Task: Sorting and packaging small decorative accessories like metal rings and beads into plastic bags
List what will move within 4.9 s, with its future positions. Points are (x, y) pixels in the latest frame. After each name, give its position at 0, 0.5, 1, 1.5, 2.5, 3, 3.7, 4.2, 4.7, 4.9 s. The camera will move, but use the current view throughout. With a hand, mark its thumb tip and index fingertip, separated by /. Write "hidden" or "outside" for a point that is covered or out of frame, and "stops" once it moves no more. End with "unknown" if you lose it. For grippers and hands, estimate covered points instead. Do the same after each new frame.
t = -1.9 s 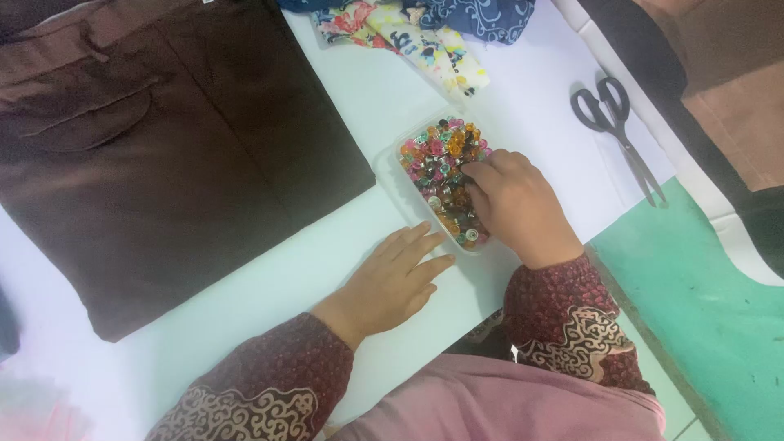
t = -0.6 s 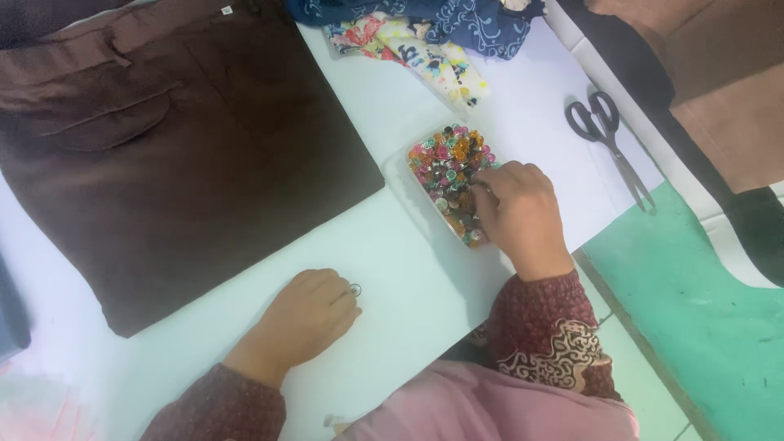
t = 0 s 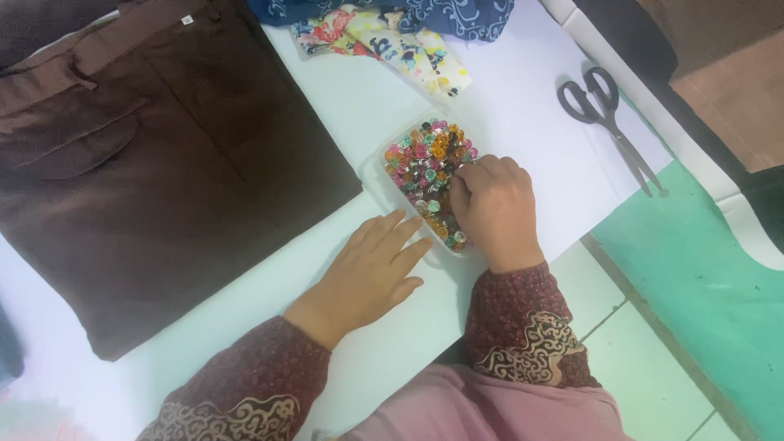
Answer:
round silver button: hidden hidden (329, 296) (325, 324) (329, 326) hidden hidden (287, 333) (285, 327) (285, 327)
round silver button: hidden hidden hidden hidden hidden (331, 322) (291, 329) (301, 323) stops
left hand: (417, 279)/(428, 243) (329, 337)/(336, 312) (312, 327)/(308, 334) (312, 352)/(315, 340) (327, 361)/(332, 352) (319, 349)/(331, 333) (284, 368)/(293, 339) (289, 366)/(293, 347) (437, 328)/(456, 284) (444, 324)/(460, 279)
right hand: (462, 173)/(467, 190) (348, 287)/(358, 294) (340, 299)/(334, 293) (346, 323)/(339, 316) (470, 205)/(468, 210) (345, 285)/(354, 305) (312, 317)/(319, 321) (349, 319)/(352, 315) (487, 233)/(481, 219) (479, 228)/(474, 217)

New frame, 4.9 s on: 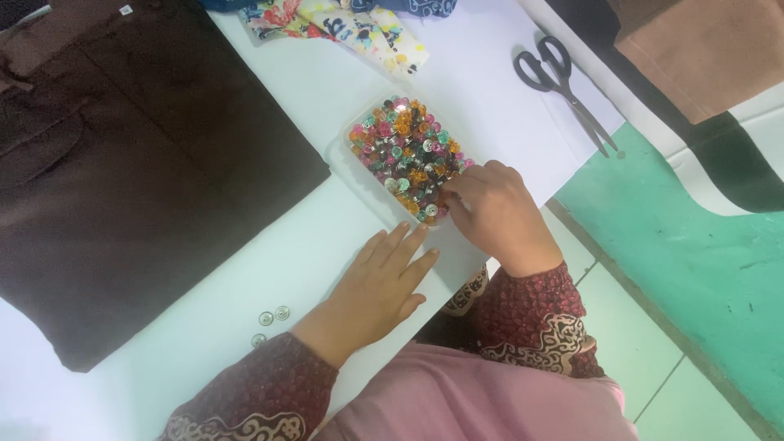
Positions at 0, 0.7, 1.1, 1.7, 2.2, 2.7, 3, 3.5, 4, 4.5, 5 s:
round silver button: (258, 341) (258, 341) (258, 341) (258, 341) (258, 341) (258, 341) (258, 341) (258, 341) (258, 341) (251, 341) (242, 342)
round silver button: (266, 318) (266, 318) (266, 318) (266, 318) (266, 318) (266, 318) (266, 318) (266, 318) (266, 318) (255, 323) (244, 327)
round silver button: (282, 314) (282, 314) (282, 314) (282, 314) (282, 314) (282, 314) (282, 314) (282, 314) (282, 314) (269, 325) (261, 336)
round silver button: hidden (342, 280) (334, 281) (322, 281) (312, 281) stops
round silver button: hidden hidden hidden hidden hidden hidden (278, 280) (305, 287) (282, 308) (275, 314) (269, 321)
left hand: (424, 295)/(435, 251) (345, 316)/(343, 291) (267, 289)/(276, 275) (276, 296)/(281, 282) (279, 298)/(284, 281) (277, 295)/(284, 281) (273, 286)/(278, 280) (266, 319)/(265, 292) (245, 348)/(245, 311) (249, 344)/(251, 322) (243, 355)/(238, 328)
right hand: (448, 199)/(443, 188) (344, 268)/(352, 279) (333, 266)/(327, 272) (286, 309)/(293, 310) (393, 189)/(388, 184) (371, 196)/(364, 202) (282, 274)/(284, 276) (316, 290)/(300, 273) (287, 310)/(271, 297) (279, 321)/(272, 310) (273, 325)/(272, 314)

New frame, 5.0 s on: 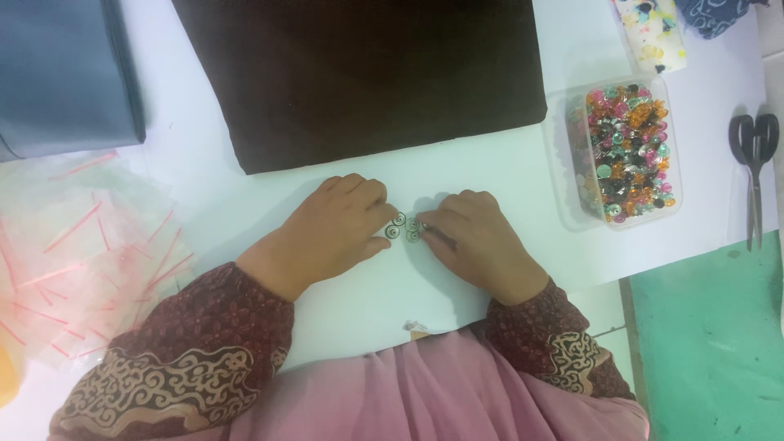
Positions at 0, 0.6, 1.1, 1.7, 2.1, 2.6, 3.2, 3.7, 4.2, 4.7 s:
round silver button: hidden hidden hidden hidden hidden (521, 193) (439, 221) stops
left hand: (385, 243)/(386, 217) (391, 243)/(392, 217) (389, 247)/(390, 221) (521, 273)/(527, 244) (531, 252)/(535, 225) (413, 195)/(424, 189) (426, 228)/(427, 214) (525, 254)/(522, 233) (569, 261)/(579, 232) (438, 219)/(453, 202)
right hand: (424, 232)/(423, 222) (424, 229)/(423, 216) (440, 237)/(434, 227) (618, 182)/(615, 167) (613, 174)/(610, 169) (534, 191)/(526, 191) (468, 215)/(465, 212) (661, 176)/(654, 171) (638, 181)/(636, 175) (652, 185)/(647, 175)

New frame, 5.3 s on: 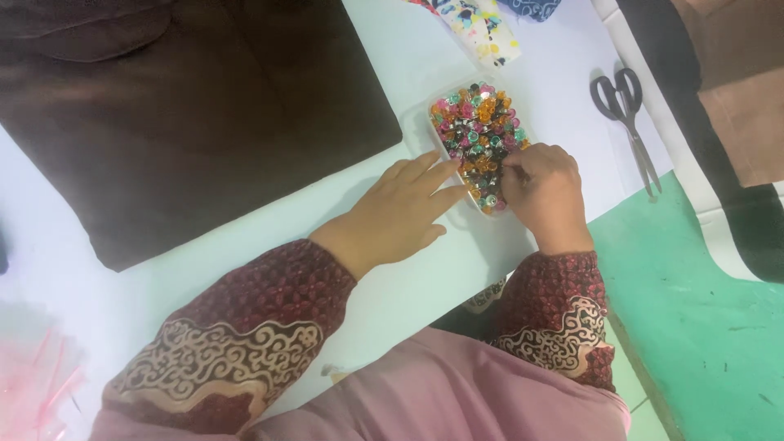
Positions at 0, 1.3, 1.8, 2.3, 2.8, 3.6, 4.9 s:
round silver button: hidden (319, 237) (314, 250) stops
round silver button: hidden hidden hidden hidden hidden (423, 220) (326, 251)
left hand: (440, 227)/(461, 192) (294, 294)/(297, 242) (299, 302)/(302, 247) (301, 296)/(308, 247) (437, 326)/(455, 295) (303, 301)/(307, 296) (312, 299)/(306, 252)
right hand: (511, 170)/(507, 164) (335, 250)/(317, 232) (327, 262)/(317, 247) (475, 213)/(459, 206) (495, 204)/(498, 197) (426, 219)/(426, 212) (457, 208)/(446, 198)

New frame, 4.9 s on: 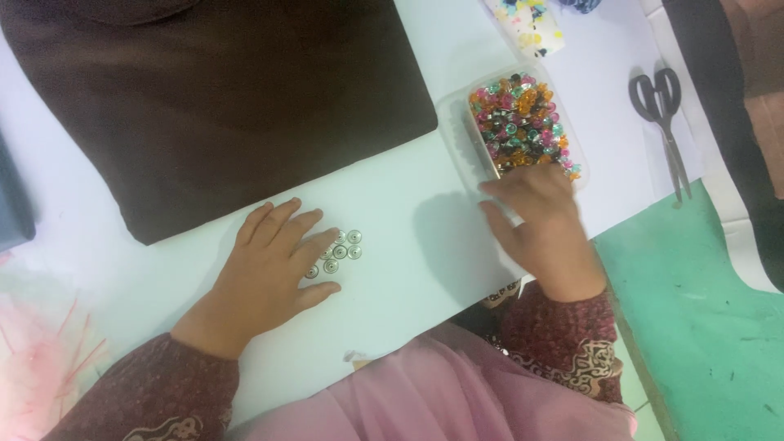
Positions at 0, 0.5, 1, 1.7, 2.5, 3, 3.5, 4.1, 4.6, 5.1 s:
round silver button: hidden hidden (531, 172) (316, 236) stops
left hand: (336, 283)/(331, 236) (467, 269)/(490, 227) (351, 256)/(358, 229) (299, 234)/(304, 224) (415, 258)/(423, 232) (445, 276)/(454, 250) (262, 239)/(267, 220) (283, 246)/(287, 233) (299, 283)/(302, 241) (309, 278)/(305, 239)
right hand: (491, 201)/(481, 190) (538, 174)/(538, 170) (544, 174)/(538, 178) (335, 211)/(331, 214) (498, 175)/(485, 174) (533, 174)/(528, 164) (520, 184)/(520, 182) (317, 214)/(320, 218) (334, 218)/(328, 215) (332, 230)/(324, 223)

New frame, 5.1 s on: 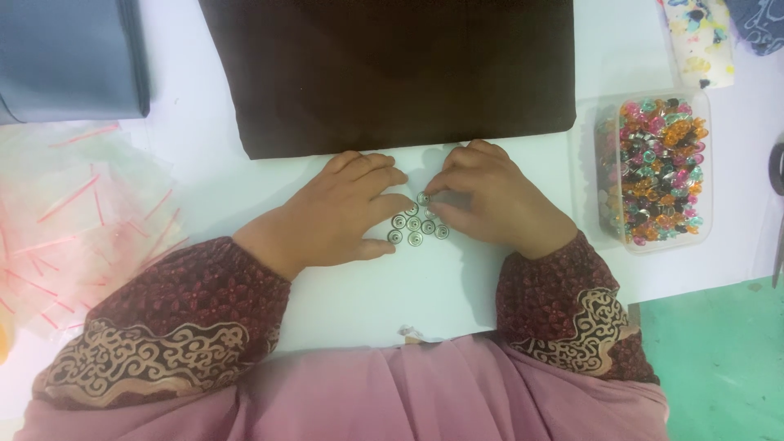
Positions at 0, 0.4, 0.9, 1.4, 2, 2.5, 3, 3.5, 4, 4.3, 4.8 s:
left hand: (393, 246)/(400, 206) (394, 245)/(400, 208) (402, 247)/(414, 230) (402, 243)/(408, 223) (396, 242)/(408, 206) (402, 244)/(416, 214) (398, 249)/(421, 218) (392, 258)/(415, 216) (359, 341)/(375, 305) (251, 394)/(249, 363) (158, 345)/(116, 314)
right hand: (434, 206)/(428, 197) (442, 205)/(440, 191) (439, 199)/(434, 199) (441, 202)/(437, 210) (459, 208)/(448, 201) (448, 220)/(439, 204) (456, 217)/(435, 203) (453, 209)/(434, 193) (452, 199)/(445, 186) (340, 284)/(329, 284) (88, 216)/(19, 200)

